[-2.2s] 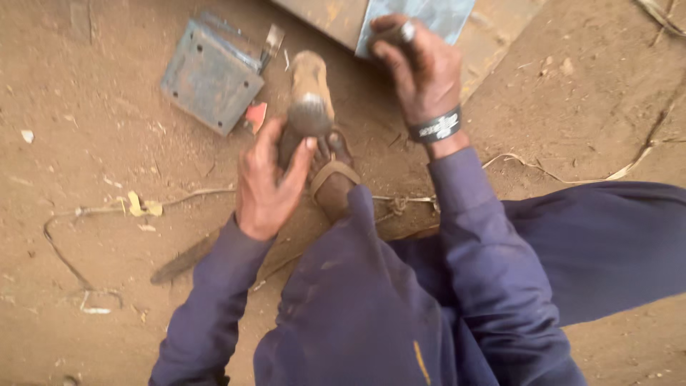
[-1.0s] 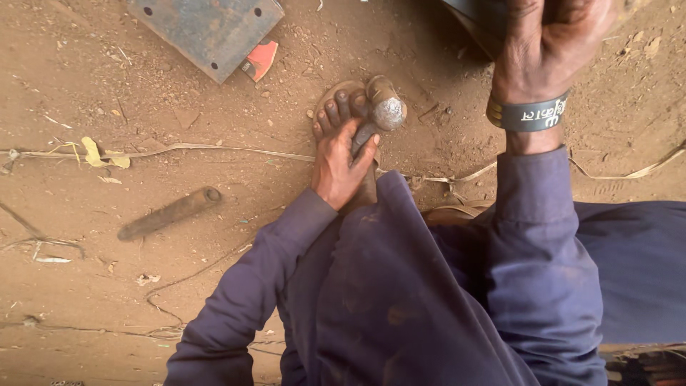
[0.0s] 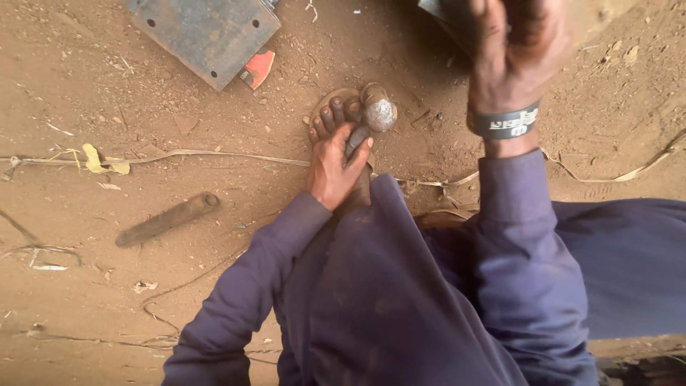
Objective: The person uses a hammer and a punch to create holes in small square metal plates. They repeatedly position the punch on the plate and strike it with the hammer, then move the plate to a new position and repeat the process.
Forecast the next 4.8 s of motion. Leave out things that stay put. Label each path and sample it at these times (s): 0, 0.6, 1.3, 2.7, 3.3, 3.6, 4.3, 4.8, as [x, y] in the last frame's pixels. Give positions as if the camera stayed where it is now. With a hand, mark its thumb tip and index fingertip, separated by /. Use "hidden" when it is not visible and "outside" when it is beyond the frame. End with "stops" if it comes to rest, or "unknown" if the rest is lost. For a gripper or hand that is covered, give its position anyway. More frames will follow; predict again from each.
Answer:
metal hammer: [375, 112] [431, 90] [465, 52] [355, 138] stops
pointed steel punch: hidden hidden outside [614, 19] outside [590, 35] [466, 29] [532, 52]
left hand: [369, 141]/[359, 132] [397, 139]/[384, 109] [436, 67]/[410, 32] [358, 157]/[344, 151] [360, 159]/[345, 151] [360, 159]/[347, 148] [356, 160]/[344, 143] [360, 156]/[350, 140]
right hand: outside [430, 3]/outside [419, 4]/outside [620, 7]/outside outside [594, 21]/[574, 29] [464, 40]/[453, 29] [540, 53]/[531, 34]

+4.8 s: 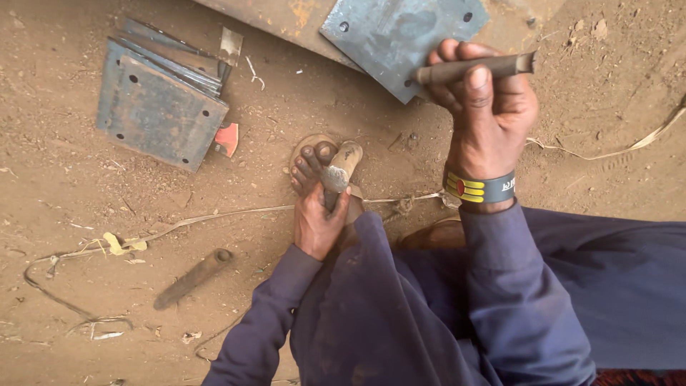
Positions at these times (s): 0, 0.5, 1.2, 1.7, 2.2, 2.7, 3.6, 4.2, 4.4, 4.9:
pointed steel punch: [475, 70] [468, 79] [468, 77] [465, 83] [469, 77] [445, 89] [470, 64] [471, 65] [471, 64] [453, 85]
right hand: [479, 72]/[471, 50] [465, 84]/[463, 64] [466, 81]/[464, 58] [455, 87]/[460, 61] [463, 81]/[467, 55] [430, 89]/[438, 69] [462, 68]/[466, 45] [464, 68]/[470, 43] [463, 69]/[469, 45] [434, 89]/[448, 66]

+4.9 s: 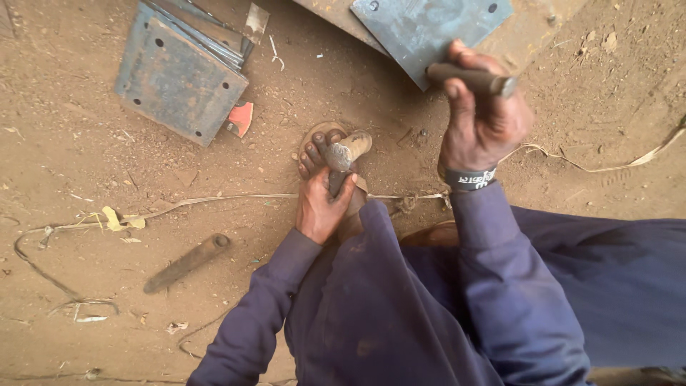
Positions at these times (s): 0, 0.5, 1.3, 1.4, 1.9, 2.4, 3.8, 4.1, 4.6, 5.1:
metal hammer: [344, 153] [354, 149] [307, 121] [264, 136] [330, 163] [345, 162] stops
pointed steel punch: [469, 78] [419, 88] [405, 79] [438, 83] [536, 50] [553, 20] stops
left hand: [352, 177]/[342, 175] [339, 191]/[325, 173] [316, 157]/[312, 119] [285, 167]/[283, 133] [334, 183]/[327, 177] [347, 181]/[337, 178] [350, 181]/[336, 191] stops
right hand: [451, 81]/[467, 60] [404, 80]/[422, 61] [400, 72]/[425, 40] [435, 65]/[458, 39] [528, 50]/[532, 30] [542, 22]/[550, 3] [553, 19]/outside stops

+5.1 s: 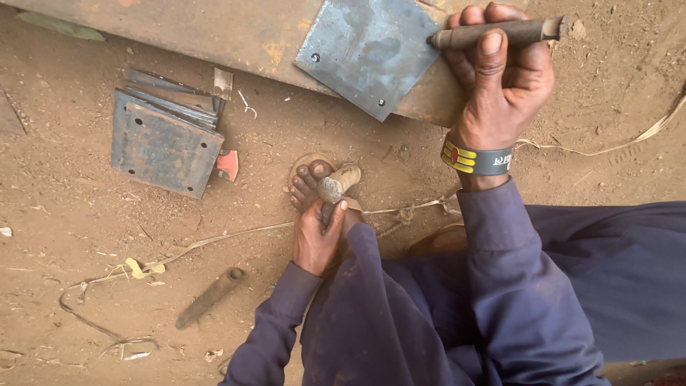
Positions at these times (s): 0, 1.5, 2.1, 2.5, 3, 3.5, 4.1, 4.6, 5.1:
metal hammer: [337, 186] [368, 61] [328, 179] [347, 181] [357, 184] stops
pointed steel punch: [496, 34] hidden [526, 28] outside outside outside stops
left hand: [342, 204]/[336, 210] [345, 134]/[326, 109] [334, 200]/[326, 183] [349, 200]/[339, 192] [356, 202]/[347, 198] [357, 201]/[347, 200] stops
right hand: [493, 36]/[499, 9] [399, 41]/outside [519, 20]/outside outside outside outside outside outside outside

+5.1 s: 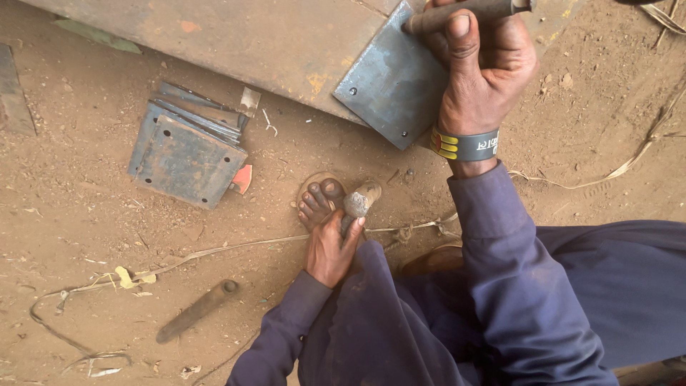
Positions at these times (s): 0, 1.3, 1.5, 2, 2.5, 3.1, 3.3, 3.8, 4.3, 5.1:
metal hammer: [360, 202] [353, 163] [322, 164] [270, 165] [368, 179] [370, 174] [371, 174] [370, 173] [379, 181] [379, 181]
pointed steel punch: [468, 13] [392, 42] [385, 41] [475, 38] [599, 63] [672, 84] [668, 88] [579, 75] [668, 112] [635, 129]
bluish square metal plate: [398, 76] [398, 76] [398, 76] [398, 76] [398, 76] [398, 76] [398, 76] [398, 76] [403, 80] [506, 2]
left hand: [361, 218]/[349, 220] [315, 225]/[299, 203] [444, 324]/[415, 251] [279, 196]/[283, 175] [370, 209]/[354, 200] [354, 204]/[344, 185] [363, 200]/[354, 181] [362, 199]/[353, 182] [411, 123]/[362, 46] [473, 69]/outside
right hand: [461, 21]/[455, 6] [377, 33]/outside [376, 37]/outside [462, 19]/outside [607, 64]/[603, 40] outside/[678, 52] outside/[671, 56] [589, 74]/[574, 52] [682, 115]/[662, 88] [649, 138]/[640, 105]

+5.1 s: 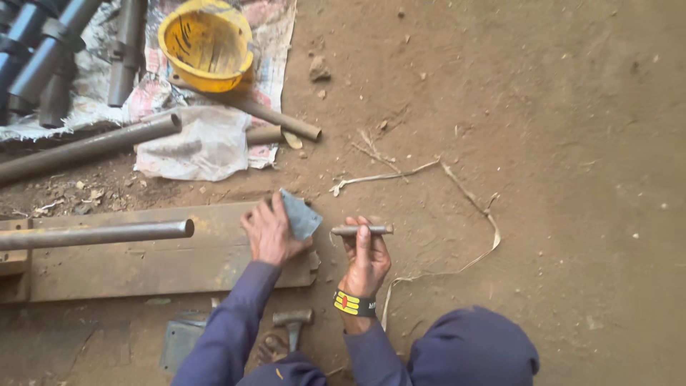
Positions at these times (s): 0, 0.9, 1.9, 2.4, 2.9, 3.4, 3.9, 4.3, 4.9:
pointed steel punch: [362, 229] [383, 224] [340, 220] [329, 220] [350, 217] [351, 218] [347, 220] [307, 238] [315, 236]
bluish square metal plate: [297, 214] [347, 169] stops
rusty gray square metal plate: [184, 345] [184, 345] [167, 339] [229, 291] [276, 254] [272, 261] [267, 265] stops
left hand: [308, 241]/[275, 193] [317, 248]/[290, 215] [288, 260]/[276, 235] [317, 220]/[336, 197] [271, 277]/[275, 223] [265, 277]/[272, 225] [257, 285]/[267, 234] stops
right hand: [364, 230]/[360, 219] [386, 223]/[382, 211] [365, 203]/[362, 197] [329, 213]/[328, 205] [355, 214]/[348, 206] [355, 215]/[350, 207] [348, 216]/[344, 207] [308, 229]/[304, 224] [315, 227]/[311, 222]

